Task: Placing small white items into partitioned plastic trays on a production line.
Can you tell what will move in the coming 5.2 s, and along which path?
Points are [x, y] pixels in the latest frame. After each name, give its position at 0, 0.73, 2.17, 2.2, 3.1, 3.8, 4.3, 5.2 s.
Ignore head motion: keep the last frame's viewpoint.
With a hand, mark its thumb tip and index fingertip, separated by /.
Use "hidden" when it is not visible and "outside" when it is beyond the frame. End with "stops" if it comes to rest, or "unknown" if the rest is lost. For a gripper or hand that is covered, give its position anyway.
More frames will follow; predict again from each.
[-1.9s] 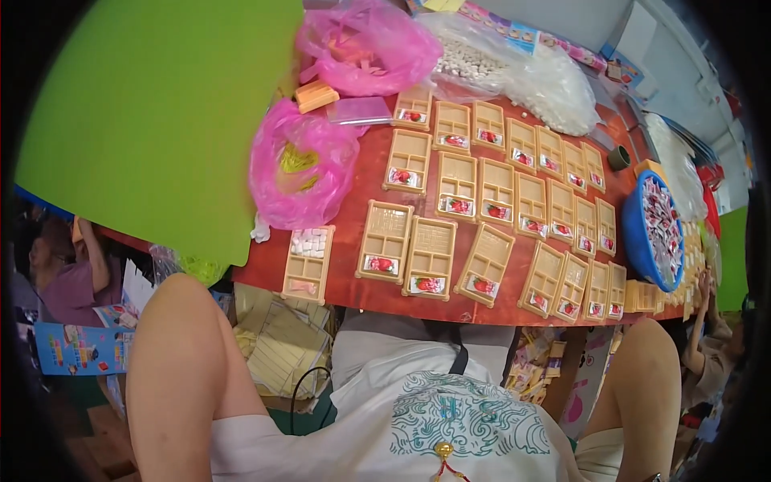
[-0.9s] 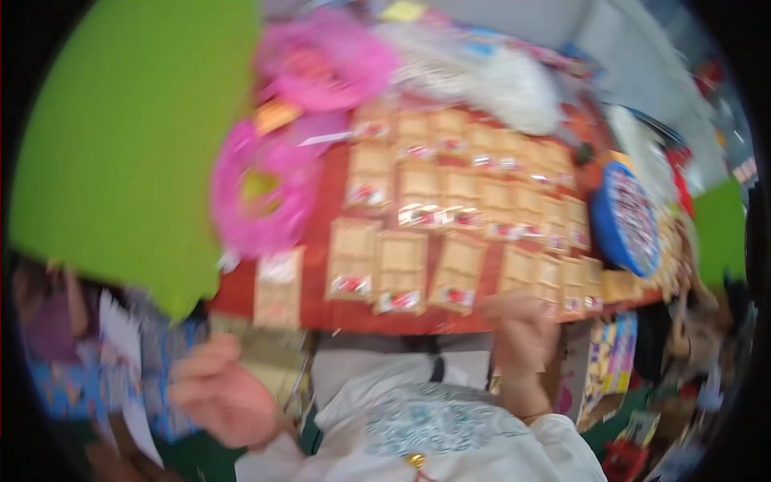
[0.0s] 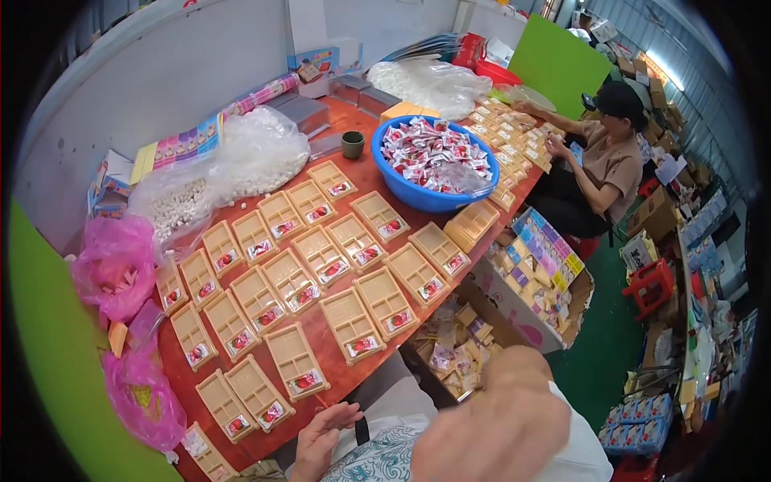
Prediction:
strawberry-print sachet: hidden hidden [233, 477] [228, 478] hidden hidden [210, 478] [210, 478]
left hand: [335, 434]/[341, 405] [324, 424]/[328, 400] [243, 478]/[240, 470] outside/[231, 477] [246, 474]/[226, 467] [206, 459]/[188, 446] [217, 422]/[205, 405] [204, 381]/[195, 363]
right hand: [487, 464]/[426, 464] [429, 177]/[432, 175] [250, 455]/[250, 452] [244, 457]/[244, 454] [218, 458]/[196, 448] [252, 460]/[243, 458] [291, 429]/[273, 419] [279, 415]/[262, 402]

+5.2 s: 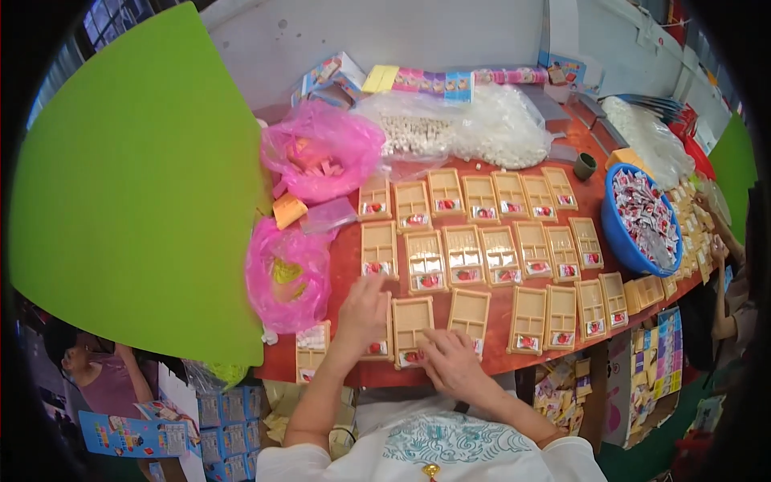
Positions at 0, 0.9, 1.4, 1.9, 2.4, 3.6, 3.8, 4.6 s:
beige partitioned tray: [375, 196] [375, 196] [375, 196] [376, 194] [379, 184] [407, 156] stops
left hand: [382, 295]/[382, 275] [374, 170]/[377, 164] [370, 172]/[365, 174] [364, 185]/[361, 189] [364, 189]/[365, 193] [403, 167]/[407, 159] [405, 164]/[409, 156] [403, 170]/[407, 160]
right hand: [427, 360]/[424, 342] [398, 192]/[396, 188] [409, 167]/[406, 161] [392, 181]/[395, 181] [392, 169]/[398, 164] [423, 141]/[420, 140] [414, 140]/[408, 139] [418, 140]/[416, 139]

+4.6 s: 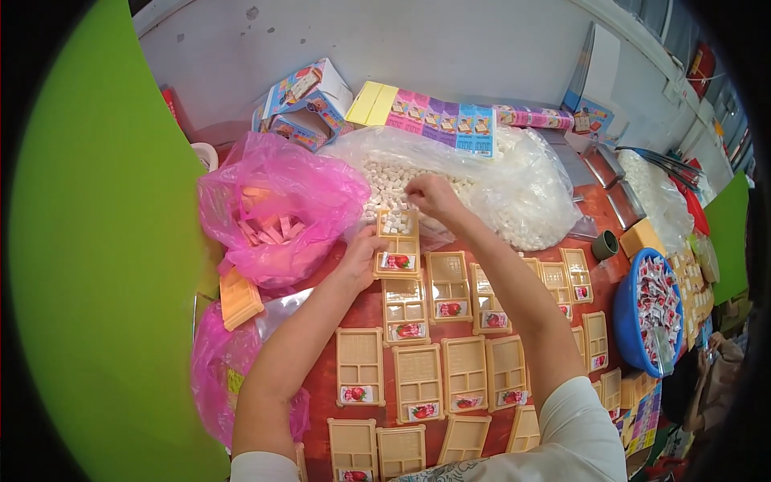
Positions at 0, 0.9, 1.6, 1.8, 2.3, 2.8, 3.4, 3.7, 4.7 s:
beige partitioned tray: [398, 243] [353, 304] [355, 292] [369, 304] stops
beige partitioned tray: [405, 310] [405, 310] [405, 310] [405, 310] [405, 310] [405, 310] [405, 310] [405, 310] [395, 268]
handful of small white pieces: [396, 223] [359, 270] stops
handful of small white pieces: hidden hidden hidden hidden hidden hidden [405, 285] [405, 285] [393, 248]
left hand: [389, 244]/[395, 226] [355, 289]/[361, 271] [343, 277]/[332, 255] [356, 288]/[354, 260] [391, 318]/[400, 303] [380, 290]/[386, 274] [384, 211]/[385, 197] [392, 224]/[393, 208] [378, 272]/[382, 248]
right hand: [412, 198]/[409, 194] [371, 256]/[366, 253] [393, 204]/[387, 189] [395, 203]/[390, 193] [397, 198]/[401, 198] [403, 253]/[395, 250] [423, 245]/[420, 244] [418, 267]/[416, 262] [393, 196]/[387, 187]

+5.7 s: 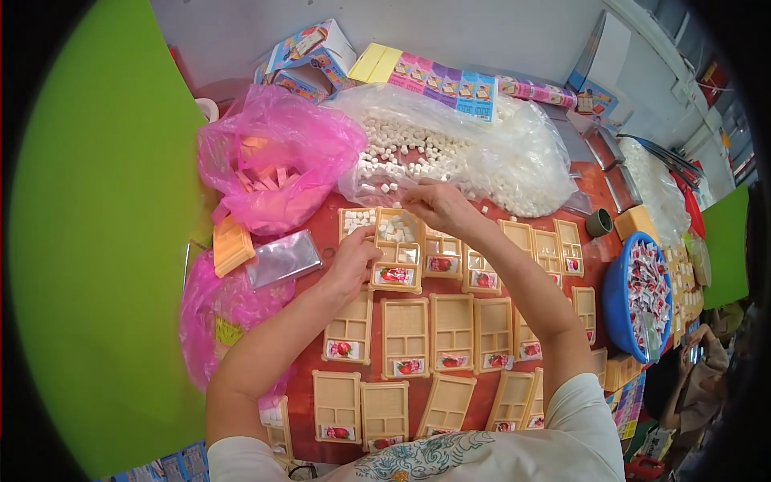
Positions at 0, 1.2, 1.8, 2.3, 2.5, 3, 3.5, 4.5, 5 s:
beige partitioned tray: [398, 249] [395, 275] [403, 276] [396, 264] [389, 263] [387, 265] [388, 271] [403, 254] [404, 258]
handful of small white pieces: [395, 229] [395, 254] [398, 257] [396, 242] [390, 242] [387, 242] [383, 248] [409, 228] [395, 235]
left hand: [381, 254]/[385, 230] [377, 280]/[377, 256] [385, 279]/[386, 257] [376, 270]/[378, 248] [372, 268]/[373, 246] [369, 270]/[371, 247] [374, 273]/[374, 251] [375, 259]/[371, 238] [357, 267]/[364, 249]
right hand: [409, 211]/[404, 204] [420, 227]/[417, 221] [406, 239]/[405, 234] [403, 185]/[404, 183] [391, 191]/[392, 187] [383, 195]/[382, 189] [395, 239]/[389, 230] [423, 215]/[427, 213] [412, 214]/[413, 210]

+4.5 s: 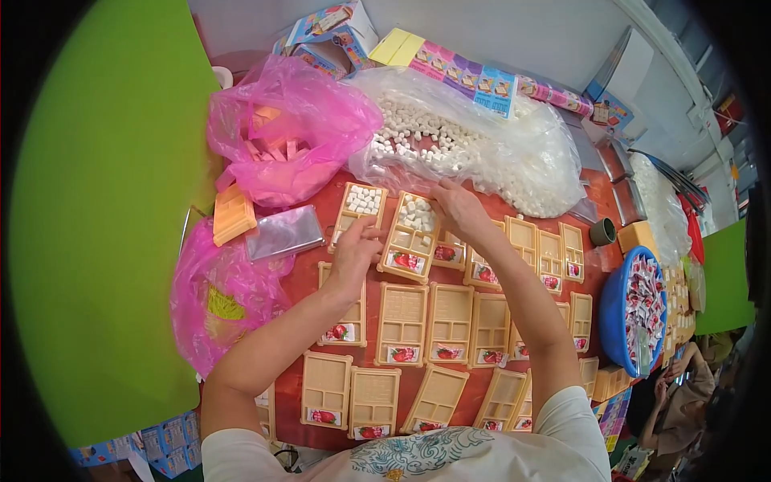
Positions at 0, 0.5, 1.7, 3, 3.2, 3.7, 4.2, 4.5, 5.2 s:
beige partitioned tray: [448, 243] [448, 243] [436, 211] [425, 185] [435, 198] [448, 222] [449, 243] stops
handful of small white pieces: [417, 213] [403, 221] stops
handful of small white pieces: hidden hidden hidden hidden [436, 173] [448, 198] [450, 220] [451, 220] hidden
left hand: [378, 241]/[376, 220] [359, 248]/[368, 230] [422, 220]/[420, 193] [406, 190]/[410, 171] [415, 202]/[417, 181] [426, 230]/[426, 204] [430, 261]/[428, 236] [428, 269]/[426, 246] [449, 241]/[451, 212]
right hand: [430, 202]/[435, 200] [419, 200]/[421, 196] [449, 173]/[448, 170] [430, 158]/[417, 149] [438, 160]/[423, 151] [449, 176]/[445, 171] [448, 208]/[448, 204] [446, 206]/[444, 201] [492, 216]/[491, 212]

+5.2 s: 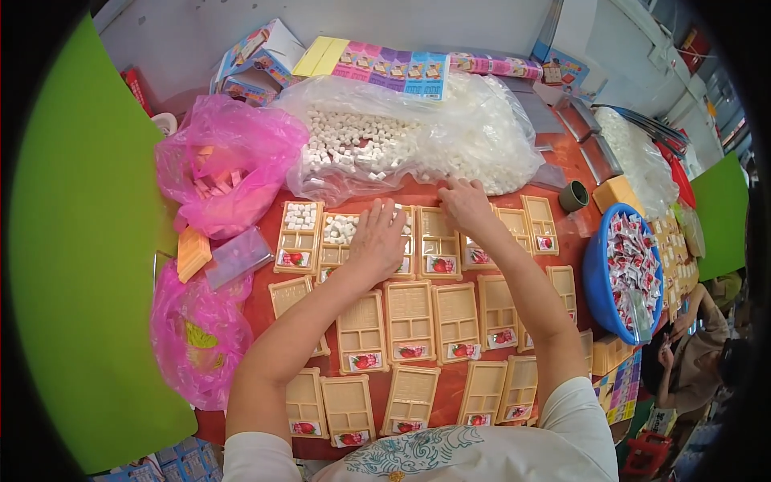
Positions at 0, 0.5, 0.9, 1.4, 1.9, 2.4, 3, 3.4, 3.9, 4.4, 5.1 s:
beige partitioned tray: [438, 243] [434, 248] [439, 233] [388, 203] [336, 177] [351, 175] [355, 186] [417, 230] [430, 238] stops
handful of small white pieces: hidden hidden hidden hidden hidden hidden [351, 165] [417, 206] [431, 217] stops
left hand: [400, 238]/[397, 207] [400, 227]/[403, 207] [402, 218]/[403, 197] [381, 208]/[383, 187] [329, 184]/[332, 166] [342, 178]/[345, 163] [345, 193]/[348, 172] [406, 236]/[412, 211] [415, 249]/[406, 231] [425, 263]/[420, 234] [452, 245]/[442, 209]
right hand: [444, 203]/[443, 199] [439, 213]/[441, 210] [451, 196]/[448, 191] [391, 160]/[393, 159] [361, 140]/[356, 128] [347, 149]/[335, 144] [367, 152]/[364, 147] [428, 193]/[421, 194] [439, 205]/[437, 201] [444, 204]/[441, 199] [484, 199]/[479, 195]

